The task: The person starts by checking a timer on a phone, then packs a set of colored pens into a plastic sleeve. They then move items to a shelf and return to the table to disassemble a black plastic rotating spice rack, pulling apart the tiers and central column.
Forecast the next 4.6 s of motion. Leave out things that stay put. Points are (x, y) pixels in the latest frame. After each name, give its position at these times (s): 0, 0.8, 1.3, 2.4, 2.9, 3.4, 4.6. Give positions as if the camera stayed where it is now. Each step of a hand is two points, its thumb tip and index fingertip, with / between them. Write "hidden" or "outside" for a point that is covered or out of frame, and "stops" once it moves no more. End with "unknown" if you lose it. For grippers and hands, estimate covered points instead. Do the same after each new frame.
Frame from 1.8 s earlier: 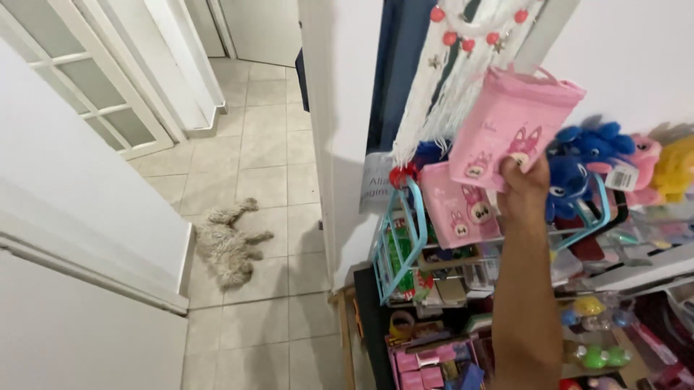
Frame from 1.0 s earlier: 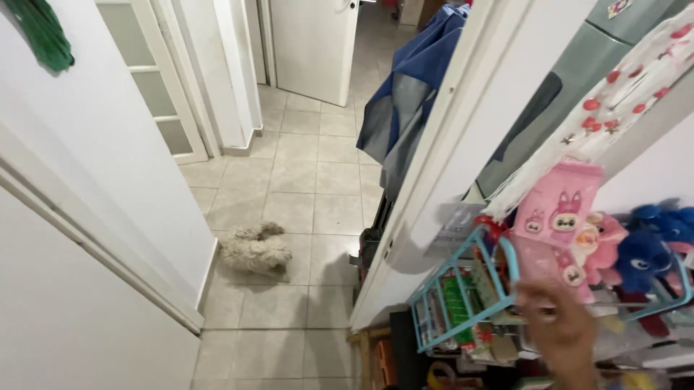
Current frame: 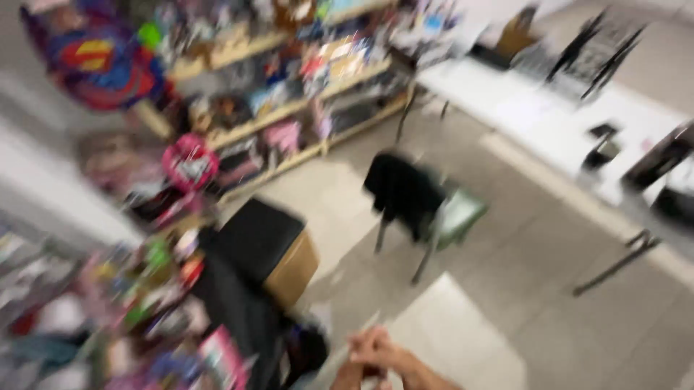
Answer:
shrink-wrapped pack of spice jars: hidden (542, 76) (542, 76) (542, 76) (542, 76) (542, 76) (558, 79)
black rotating spice rack frame: (594, 56) (594, 56) (594, 56) (594, 56) (594, 56) (594, 56) (617, 71)
left hand: (385, 382)/(381, 337) (480, 207)/(481, 203) (580, 146)/(587, 149) (546, 63)/(551, 65) (529, 7)/(537, 27) (527, 47)/(528, 52) (551, 75)/(551, 66)
right hand: outside/(350, 366) (509, 205)/(503, 193) (583, 196)/(577, 197) (556, 83)/(554, 84) (544, 64)/(543, 66) (563, 68)/(564, 70) (633, 70)/(642, 73)

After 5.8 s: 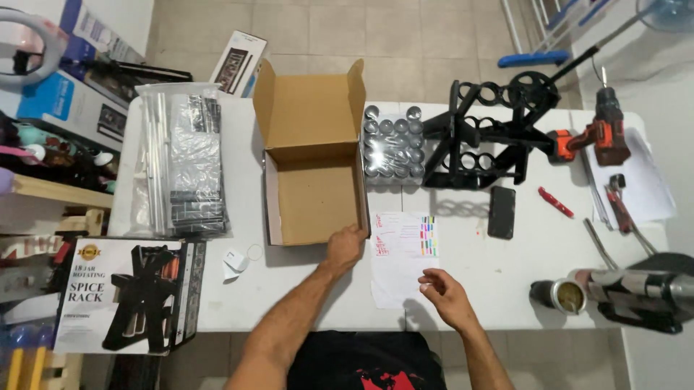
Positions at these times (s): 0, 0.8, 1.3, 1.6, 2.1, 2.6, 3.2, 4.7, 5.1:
open cardboard box: (314, 184) (321, 239) (298, 220) (281, 212) (276, 217) stops
black rotating spice rack frame: (488, 134) (488, 134) (488, 134) (488, 134) (488, 134) (488, 134) (488, 134) (501, 173) (488, 203)
paper sheet with colored pen marks: (404, 258) (404, 258) (404, 258) (404, 258) (404, 258) (404, 258) (404, 258) (401, 262) (399, 274)
left hand: (356, 241)/(361, 239) (354, 311)/(366, 302) (317, 286)/(324, 284) (299, 279)/(306, 276) (357, 315)/(360, 311) (407, 262)/(412, 258) (411, 266)/(411, 263) (396, 269)/(395, 253) (399, 269)/(398, 250)
right hand: (424, 286)/(425, 274) (391, 321)/(395, 305) (354, 309)/(361, 284) (391, 309)/(395, 293) (434, 293)/(432, 279) (436, 255)/(435, 248) (453, 214)/(458, 207) (503, 205)/(501, 205) (487, 240)/(484, 239)

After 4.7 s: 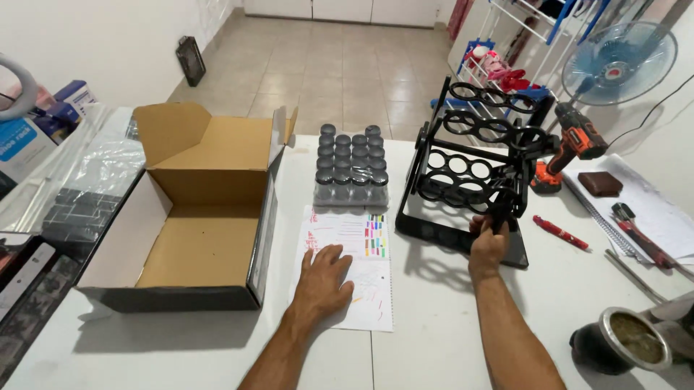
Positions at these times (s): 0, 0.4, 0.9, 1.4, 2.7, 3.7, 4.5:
black rotating spice rack frame: (475, 173) (466, 201) (458, 221) (410, 233) (417, 247) stops
paper sheet with colored pen marks: (352, 268) (345, 274) (317, 270) stops
black three-ring jar holder: (460, 195) (460, 195) (460, 195) (460, 195) (370, 264) (433, 267) (434, 276)
left hand: (348, 288)/(348, 267) (352, 286)/(351, 260) (340, 257)/(342, 239) (323, 265)/(327, 226) (346, 304)/(354, 276) (458, 307)/(444, 272) (445, 297)/(428, 280)
right hand: (489, 218)/(486, 218) (479, 260)/(474, 260) (467, 277)/(464, 277) (421, 291)/(420, 293) (375, 287)/(377, 277) (461, 304)/(464, 287) (462, 303)/(466, 277)

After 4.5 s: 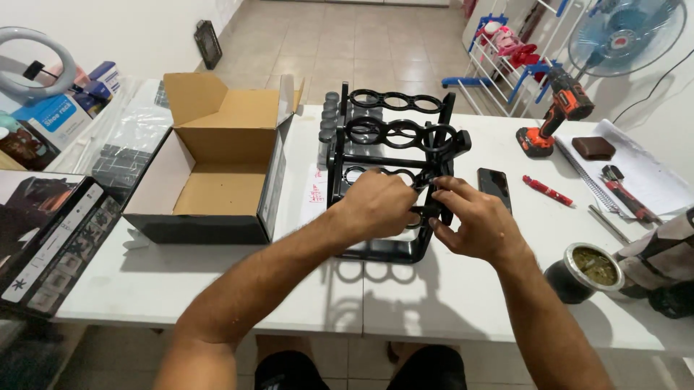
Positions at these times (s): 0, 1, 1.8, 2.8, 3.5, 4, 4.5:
black three-ring jar holder: (416, 212) (418, 216) (375, 289) (364, 290) stops
black three-ring jar holder: hidden hidden (380, 218) (381, 187) (366, 190) (372, 187) (412, 190)
left hand: (417, 215)/(404, 204) (408, 215)/(423, 190) (391, 315)/(399, 277) (343, 191)/(365, 153) (336, 200)/(347, 183) (344, 196)/(353, 181) (407, 224)/(404, 178)
right hand: (430, 218)/(433, 196) (444, 206)/(443, 202) (437, 227)/(460, 172) (420, 204)/(428, 169) (382, 208)/(380, 175) (388, 209)/(382, 169) (431, 207)/(437, 193)

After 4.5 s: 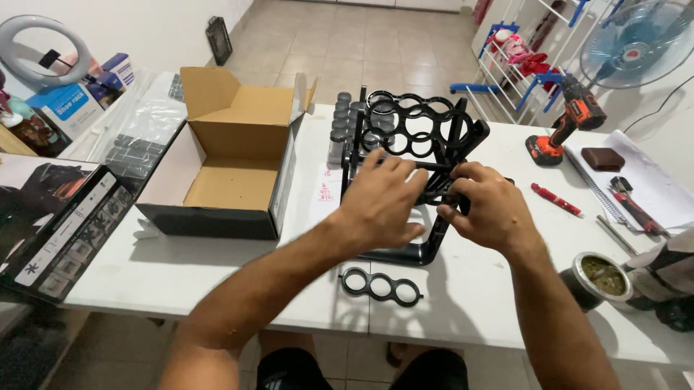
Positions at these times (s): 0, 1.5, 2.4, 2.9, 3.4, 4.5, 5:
black three-ring jar holder: (425, 193) (425, 215) (388, 279) (376, 282) stops
black three-ring jar holder: (397, 142) (397, 142) (397, 142) (405, 203) (394, 198) (394, 185) (415, 191)
left hand: (420, 227)/(419, 181) (430, 215)/(435, 200) (420, 281)/(408, 254) (384, 203)/(384, 176) (356, 206)/(365, 186) (362, 188)/(363, 177) (383, 211)/(396, 169)
right hand: (443, 211)/(450, 197) (444, 231)/(452, 170) (464, 175)/(478, 150) (454, 193)/(449, 176) (422, 221)/(421, 189) (430, 209)/(434, 172) (452, 205)/(463, 186)

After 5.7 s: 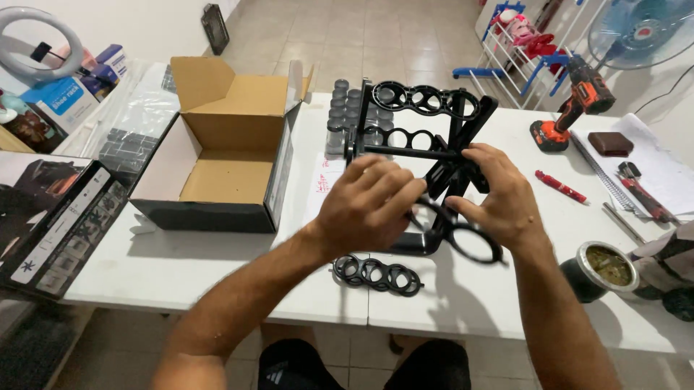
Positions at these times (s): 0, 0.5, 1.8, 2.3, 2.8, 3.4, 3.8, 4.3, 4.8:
black three-ring jar holder: (436, 222) (370, 269) stops
black three-ring jar holder: (398, 139) (398, 139) (389, 188) (389, 186) (394, 183) (419, 190) (420, 190) (423, 267) (364, 266)
left hand: (407, 210)/(423, 190) (353, 286)/(359, 253) (358, 194)/(376, 161) (360, 185)/(366, 170) (379, 186)/(362, 172) (392, 204)/(404, 176) (392, 206)/(405, 178) (404, 271)/(418, 232) (355, 273)/(349, 250)
right hand: (446, 196)/(465, 150) (445, 194)/(462, 157) (425, 199)/(436, 162) (427, 210)/(437, 165) (434, 207)/(437, 162) (447, 208)/(453, 164) (450, 201)/(459, 179) (448, 203)/(462, 161) (444, 196)/(460, 171)

